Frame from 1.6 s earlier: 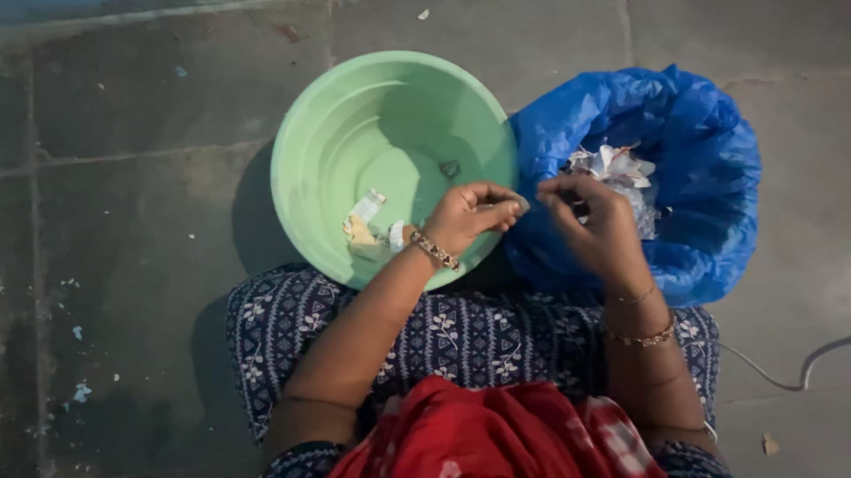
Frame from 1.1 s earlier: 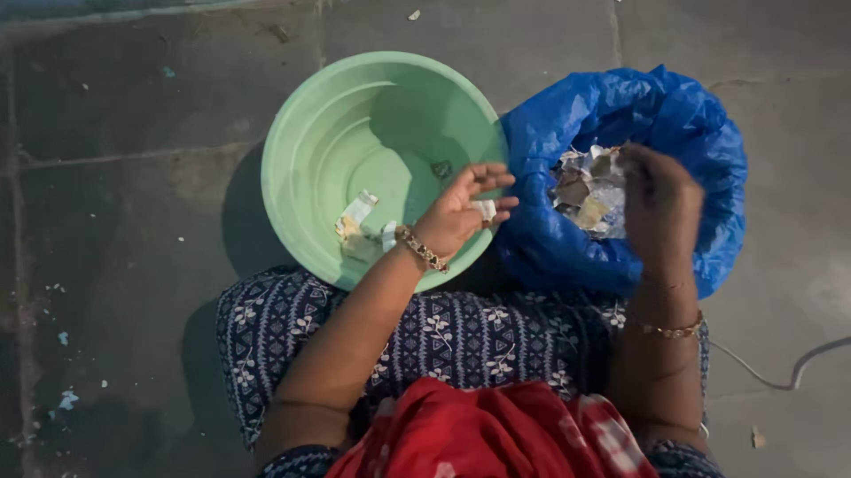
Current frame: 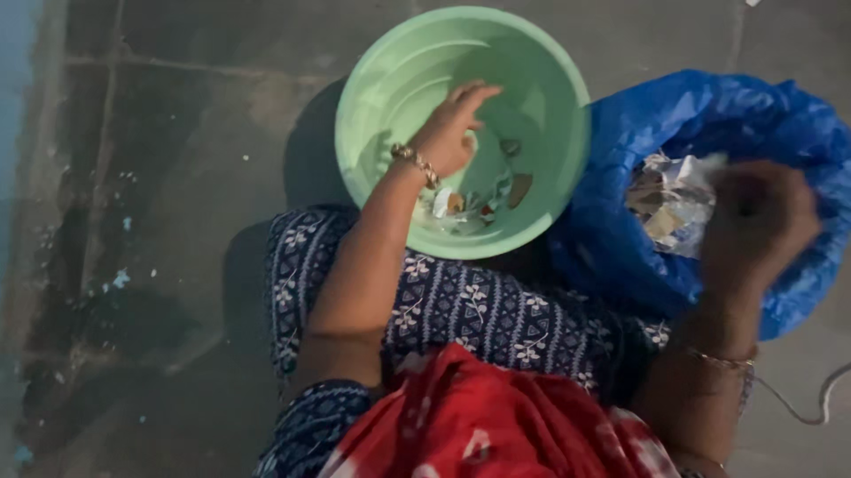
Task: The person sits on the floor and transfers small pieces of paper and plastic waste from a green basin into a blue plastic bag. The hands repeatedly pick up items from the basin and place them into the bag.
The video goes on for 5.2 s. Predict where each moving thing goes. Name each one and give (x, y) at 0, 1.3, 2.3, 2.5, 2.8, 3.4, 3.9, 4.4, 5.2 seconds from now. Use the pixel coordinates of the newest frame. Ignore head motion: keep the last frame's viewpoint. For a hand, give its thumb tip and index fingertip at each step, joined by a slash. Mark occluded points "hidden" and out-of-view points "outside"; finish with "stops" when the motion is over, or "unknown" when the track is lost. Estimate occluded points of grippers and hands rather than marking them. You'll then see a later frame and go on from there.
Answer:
folded white paper strip: (441, 202) (533, 173) (589, 196) (584, 194) (581, 190) (586, 186) (598, 204) (592, 207) (692, 190)
left hand: (463, 143)/(496, 88) (536, 182)/(543, 182) (568, 190)/(580, 181) (570, 194)/(580, 187) (566, 186)/(557, 184) (572, 172)/(584, 167) (598, 199)/(610, 190) (591, 192)/(601, 184) (493, 218)/(491, 200)
right hand: (723, 186)/(732, 176) (598, 204)/(614, 175) (619, 205)/(620, 193) (608, 205)/(608, 193) (590, 213)/(608, 193) (606, 203)/(611, 193) (601, 215)/(605, 212) (643, 199)/(615, 196) (705, 185)/(720, 179)

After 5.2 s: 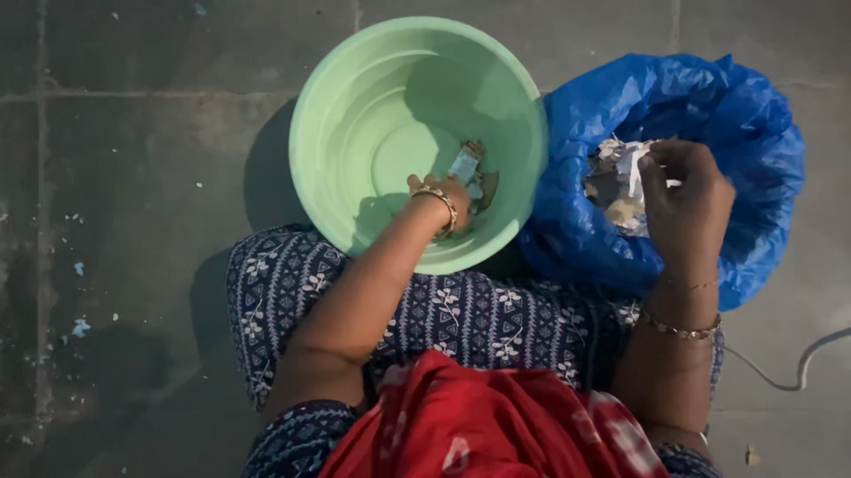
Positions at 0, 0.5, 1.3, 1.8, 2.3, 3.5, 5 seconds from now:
crinkled clear plastic film: hidden hidden (532, 195) (618, 176) (635, 189) hidden hidden
pale yellow wrapper: hidden hidden hidden hidden hidden (568, 183) (603, 182)
white and orange printed wrapper: (464, 163) (464, 163) (464, 163) (464, 163) (464, 163) hidden (500, 147)
left hand: (458, 216)/(455, 199) (455, 223)/(457, 205) (534, 192)/(542, 163) (501, 169)/(505, 148) (464, 226)/(453, 203) (506, 158)/(510, 143) (499, 164)/(500, 130)
right hand: (648, 159)/(660, 152) (640, 159)/(651, 155) (542, 216)/(554, 173) (659, 179)/(649, 169) (666, 184)/(666, 170) (613, 181)/(613, 172) (610, 166)/(623, 146)

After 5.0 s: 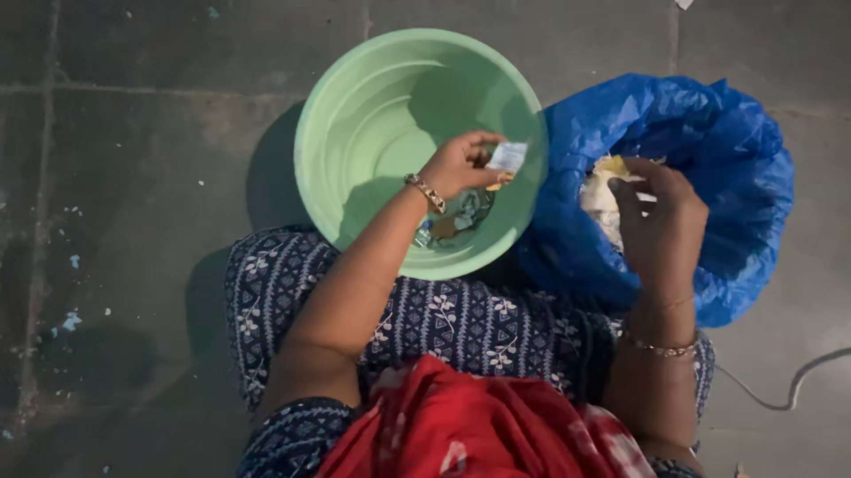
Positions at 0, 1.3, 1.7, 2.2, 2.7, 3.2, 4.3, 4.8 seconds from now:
white and orange printed wrapper: (505, 159) (614, 181) stops
translucent plastic piece: hidden hidden hidden hidden (514, 170) (554, 202) (528, 185) (553, 217)
left hand: (503, 176)/(506, 143) (445, 231)/(440, 226) (463, 198)/(461, 195) (467, 222)/(470, 210) (521, 187)/(524, 173) (539, 200)/(547, 194) (533, 187)/(522, 184) (549, 226)/(543, 220)
right hand: (613, 184)/(627, 165) (677, 176)/(725, 131) (657, 176)/(700, 137) (646, 174)/(677, 148) (605, 188)/(618, 172) (580, 203)/(589, 190) (622, 194)/(640, 172) (588, 198)/(587, 196)

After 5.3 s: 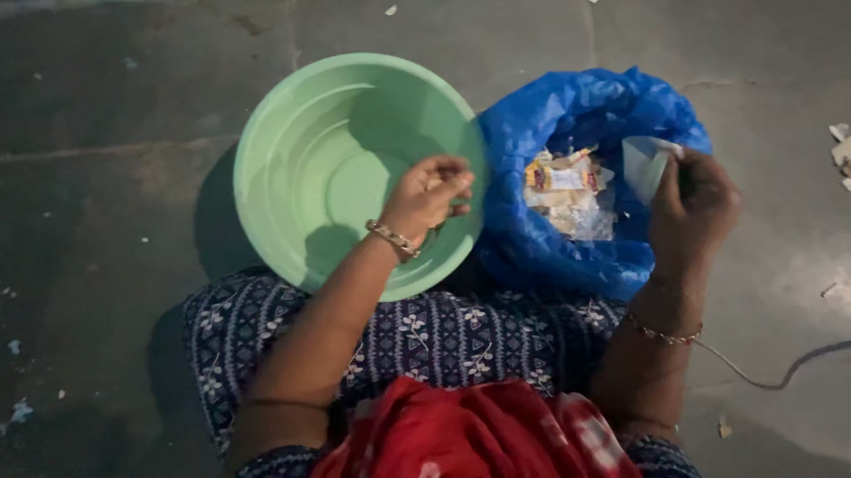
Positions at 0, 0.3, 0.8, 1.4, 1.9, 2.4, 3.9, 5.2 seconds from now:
translucent plastic piece: (648, 166) (593, 173) stops
brown cardboard piece: hidden (445, 198) (494, 216) hidden hidden (611, 216) stops
corrugated cardboard piece: hidden hidden hidden hidden hidden hidden (457, 186) (551, 155)
left hand: (465, 180)/(466, 165) (452, 200)/(442, 134) (495, 222)/(486, 133) (430, 226)/(430, 192) (440, 195)/(444, 190) (455, 197)/(457, 187) (471, 204)/(475, 200) (484, 211)/(493, 206)
right hand: (667, 158)/(669, 154) (659, 165)/(663, 152) (506, 220)/(505, 202) (594, 181)/(602, 165) (582, 175)/(584, 164) (501, 203)/(505, 186) (626, 171)/(628, 158) (504, 209)/(508, 187)

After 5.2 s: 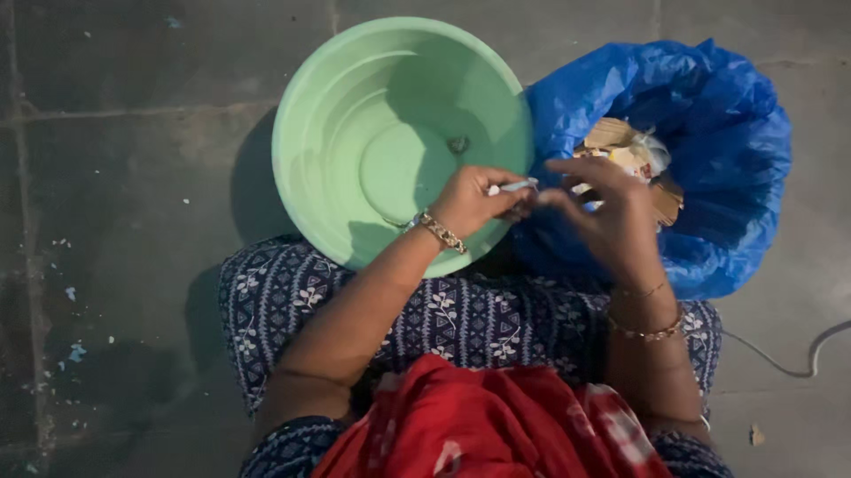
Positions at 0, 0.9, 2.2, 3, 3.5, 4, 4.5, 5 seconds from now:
white paper bit: (519, 186) (563, 189) hidden hidden hidden hidden hidden hidden
white paper slip: hidden (498, 174) (543, 191) (548, 197) hidden hidden hidden hidden
thin white and blue strip: hidden hidden hidden hidden (505, 170) (530, 193) (550, 194) hidden
left hand: (523, 193)/(532, 188) (524, 186)/(527, 180) (523, 192)/(523, 194) (521, 194)/(517, 191) (503, 172)/(519, 182) (527, 209)/(537, 207) (528, 207)/(539, 212) (520, 198)/(531, 203)
right hand: (548, 192)/(554, 168) (547, 194)/(551, 179) (552, 198)/(564, 189) (553, 196)/(555, 187) (656, 162)/(656, 145) (563, 195)/(557, 174) (578, 188)/(580, 184) (666, 162)/(668, 158)

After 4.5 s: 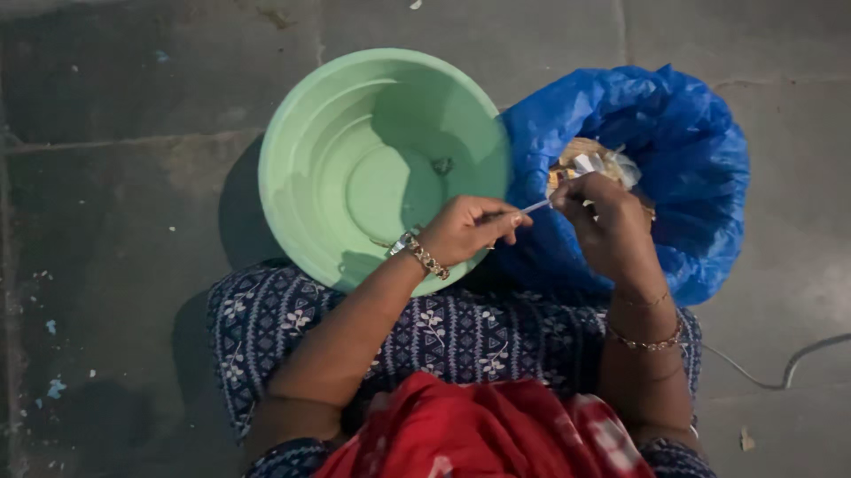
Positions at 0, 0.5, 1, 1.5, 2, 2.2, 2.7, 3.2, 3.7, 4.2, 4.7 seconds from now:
curled white paper strip: hidden hidden (481, 198) (500, 221) (595, 171) (601, 171) (601, 171) (601, 171) (601, 171) (601, 171) hidden
crumpled white paper scrap: hidden hidden hidden hidden (489, 222) (470, 205) (492, 213) (519, 210) (519, 214) (521, 204) (503, 191)
left hand: (514, 220)/(525, 225) (506, 211)/(516, 216) (449, 158)/(499, 180) (481, 168)/(529, 201) (494, 197)/(506, 196) (460, 165)/(491, 177) (451, 148)/(514, 170) (510, 210)/(523, 201) (507, 215)/(517, 198) (504, 204)/(502, 199) (505, 205)/(504, 174)
right hand: (560, 201)/(562, 197) (642, 174)/(644, 170) (683, 177)/(680, 165) (531, 220)/(525, 201) (606, 178)/(612, 171) (649, 168)/(647, 155) (530, 223)/(534, 203) (535, 210)/(543, 198) (536, 209)/(540, 198) (541, 203)/(546, 189) (540, 197)/(556, 175)

